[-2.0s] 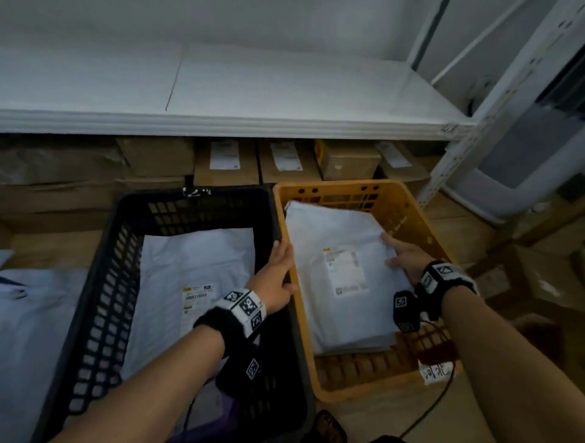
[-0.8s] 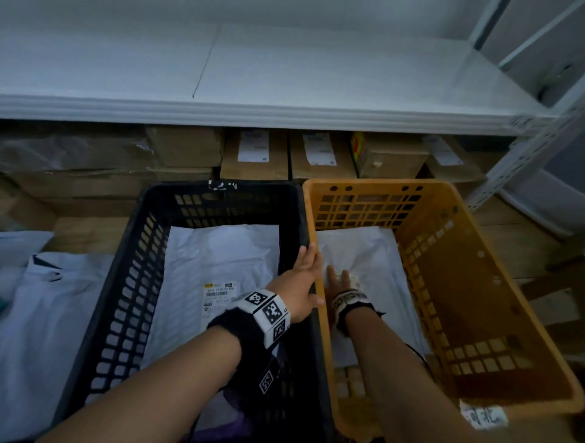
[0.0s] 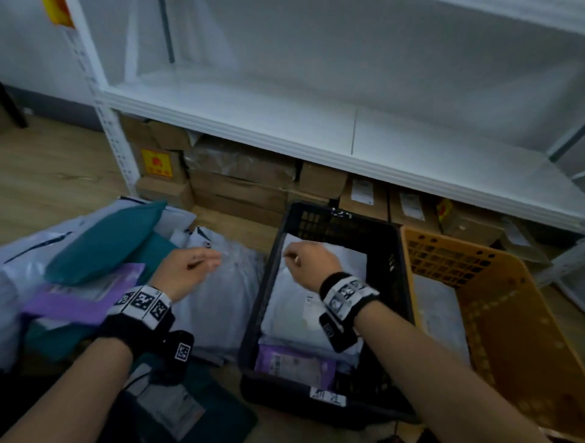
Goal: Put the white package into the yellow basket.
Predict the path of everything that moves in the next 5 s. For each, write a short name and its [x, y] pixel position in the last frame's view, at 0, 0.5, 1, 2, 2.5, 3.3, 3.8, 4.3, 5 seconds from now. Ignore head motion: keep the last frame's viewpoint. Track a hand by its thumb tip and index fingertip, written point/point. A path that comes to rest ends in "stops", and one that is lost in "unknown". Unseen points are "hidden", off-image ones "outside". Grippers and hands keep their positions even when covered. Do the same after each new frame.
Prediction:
white poly mailer with yellow-marked label: [222, 292] [212, 290] [219, 283] [315, 243] [317, 260] [339, 271] [319, 283] [319, 281] [303, 325]
left hand: [212, 264]/[219, 258] [179, 307]/[172, 305] [201, 293]/[199, 292] [265, 261]/[253, 233] [246, 247]/[247, 244] [269, 301]/[272, 278] [268, 301]/[271, 275] [268, 302]/[267, 272] [195, 302]/[191, 301]
right hand: [289, 258]/[286, 261] [243, 285]/[251, 293] [243, 283]/[247, 292] [328, 254]/[322, 240] [354, 268]/[352, 262] [371, 274]/[369, 265] [280, 328]/[288, 273] [278, 324]/[285, 274] [239, 279]/[240, 279]

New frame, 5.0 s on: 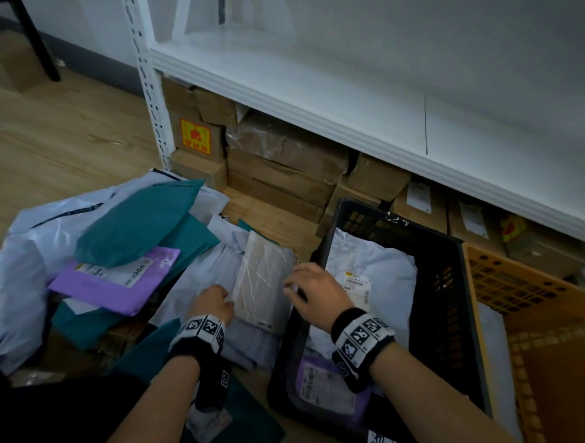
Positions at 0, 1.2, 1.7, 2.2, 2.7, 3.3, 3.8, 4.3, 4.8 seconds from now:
small white bubble mailer: [263, 281] [363, 234] [374, 261] [393, 264] [558, 279] [474, 323] [469, 335] [483, 336] [498, 357]
left hand: [230, 300]/[225, 297] [294, 265]/[297, 246] [320, 273]/[322, 261] [344, 273]/[345, 261] [440, 302]/[435, 284] [483, 357]/[480, 310] [481, 357]/[480, 313] [483, 356]/[481, 311] [447, 346]/[442, 324]
right hand: [288, 287]/[287, 286] [368, 270]/[365, 252] [400, 310]/[391, 286] [413, 308]/[407, 291] [576, 326]/[570, 317] [489, 340]/[503, 341] [420, 324]/[422, 305] [438, 319]/[438, 302] [495, 272]/[492, 287]

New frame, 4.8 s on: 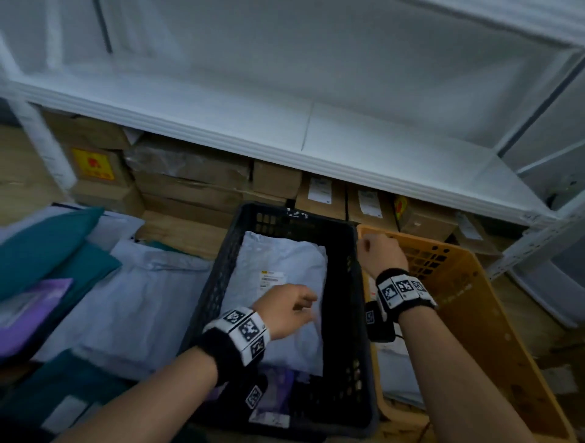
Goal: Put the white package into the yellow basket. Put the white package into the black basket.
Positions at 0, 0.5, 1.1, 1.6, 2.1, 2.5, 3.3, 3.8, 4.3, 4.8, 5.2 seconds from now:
white poly mailer with torn label: [151, 309] [151, 309] [152, 305] [157, 228] [233, 310] [235, 329] [300, 250] [279, 288] [276, 294] stops
left hand: [314, 313]/[316, 296] [82, 308]/[85, 301] [124, 322]/[116, 322] [148, 254]/[151, 243] [199, 293]/[197, 285] [179, 325]/[173, 301] [253, 267]/[261, 227] [257, 275]/[256, 253] [269, 349]/[262, 322] [266, 361]/[263, 321] [275, 347]/[268, 321]
right hand: [363, 243]/[361, 256] [186, 278]/[193, 288] [175, 307]/[168, 307] [164, 236]/[157, 262] [264, 314]/[260, 300] [270, 335]/[273, 311] [340, 274]/[340, 249] [300, 291]/[305, 280] [292, 285]/[306, 246] [247, 284]/[262, 253] [250, 283]/[264, 254]

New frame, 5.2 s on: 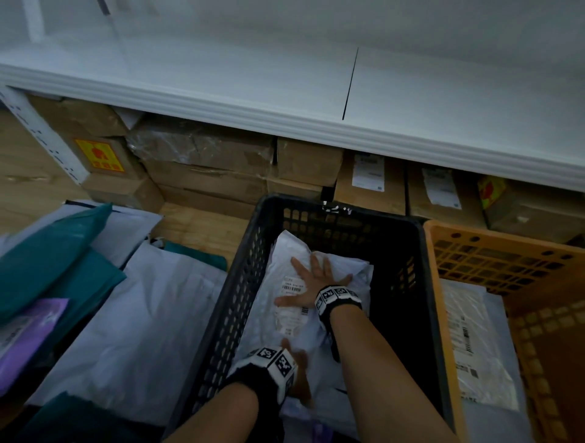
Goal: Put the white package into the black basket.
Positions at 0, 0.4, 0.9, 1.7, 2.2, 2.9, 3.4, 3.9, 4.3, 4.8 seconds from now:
white poly mailer with torn label: [306, 324] [274, 345] [274, 345] [274, 345] [274, 345] [274, 345] [274, 345] [274, 345] [274, 345] hidden
white poly mailer with blue-marked label: [137, 333] [137, 333] [141, 340] [180, 292] [120, 266] [106, 281] [223, 260] [307, 316] [305, 329] [305, 319]
left hand: [308, 397]/[299, 351] [245, 365]/[253, 343] [36, 371]/[40, 369] [137, 355]/[129, 359] [18, 327]/[34, 317] outside [84, 304]/[75, 277] [209, 349]/[223, 322] stops
right hand: [276, 301]/[295, 258] [267, 262]/[278, 257] [117, 249]/[111, 258] [157, 321]/[178, 311] [72, 291]/[83, 271] [90, 336]/[118, 293] [248, 292]/[251, 280] [333, 328]/[349, 318] [255, 395]/[284, 301] [254, 379]/[285, 292]

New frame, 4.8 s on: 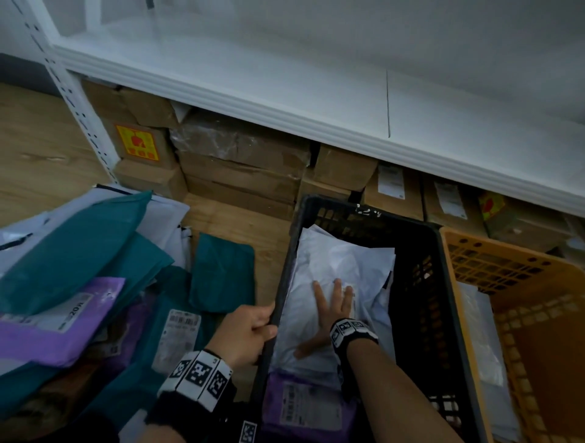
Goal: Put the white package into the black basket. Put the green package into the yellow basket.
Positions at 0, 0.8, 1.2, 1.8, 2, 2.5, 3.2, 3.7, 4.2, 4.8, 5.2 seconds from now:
white poly mailer with blue-marked label: [336, 306] [349, 314] stops
plump green package: [172, 336] [172, 336] [177, 334] [185, 317] [164, 261] [260, 280] [341, 311] [527, 303] [572, 354] [521, 335] [512, 333]
left hand: [275, 326]/[280, 300] [148, 351]/[146, 336] [174, 348]/[152, 342] [187, 331]/[156, 315] [167, 274]/[156, 264] [237, 302]/[230, 252] [308, 316]/[309, 284] [457, 329]/[439, 292] [480, 370]/[474, 306] [471, 362]/[465, 304] [474, 362]/[469, 304]
right hand: [296, 355]/[318, 282] [239, 330]/[242, 314] [245, 330]/[249, 334] [247, 331]/[256, 336] [249, 333]/[262, 335] [348, 249]/[303, 250] [374, 312]/[362, 275] [533, 331]/[521, 280] [576, 368]/[576, 351] [485, 334]/[498, 318] [486, 339]/[496, 323]

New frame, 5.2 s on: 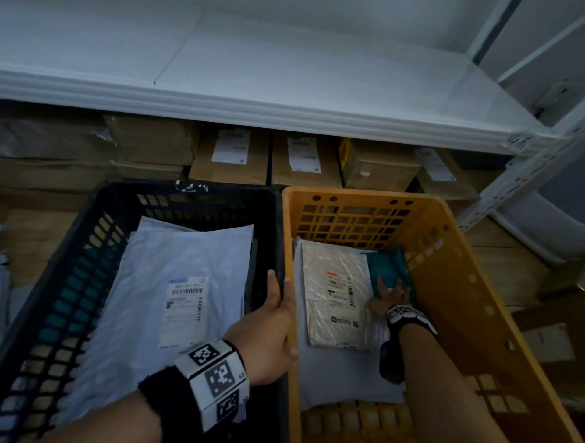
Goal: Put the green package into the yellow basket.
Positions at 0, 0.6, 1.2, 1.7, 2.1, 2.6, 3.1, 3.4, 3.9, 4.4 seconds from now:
plump green package: [391, 285] [396, 305] stops
left hand: [296, 342]/[293, 272] [212, 373]/[220, 319] outside outside outside outside unknown
right hand: [368, 298]/[380, 278] [260, 253]/[260, 244] outside outside outside outside outside outside outside outside

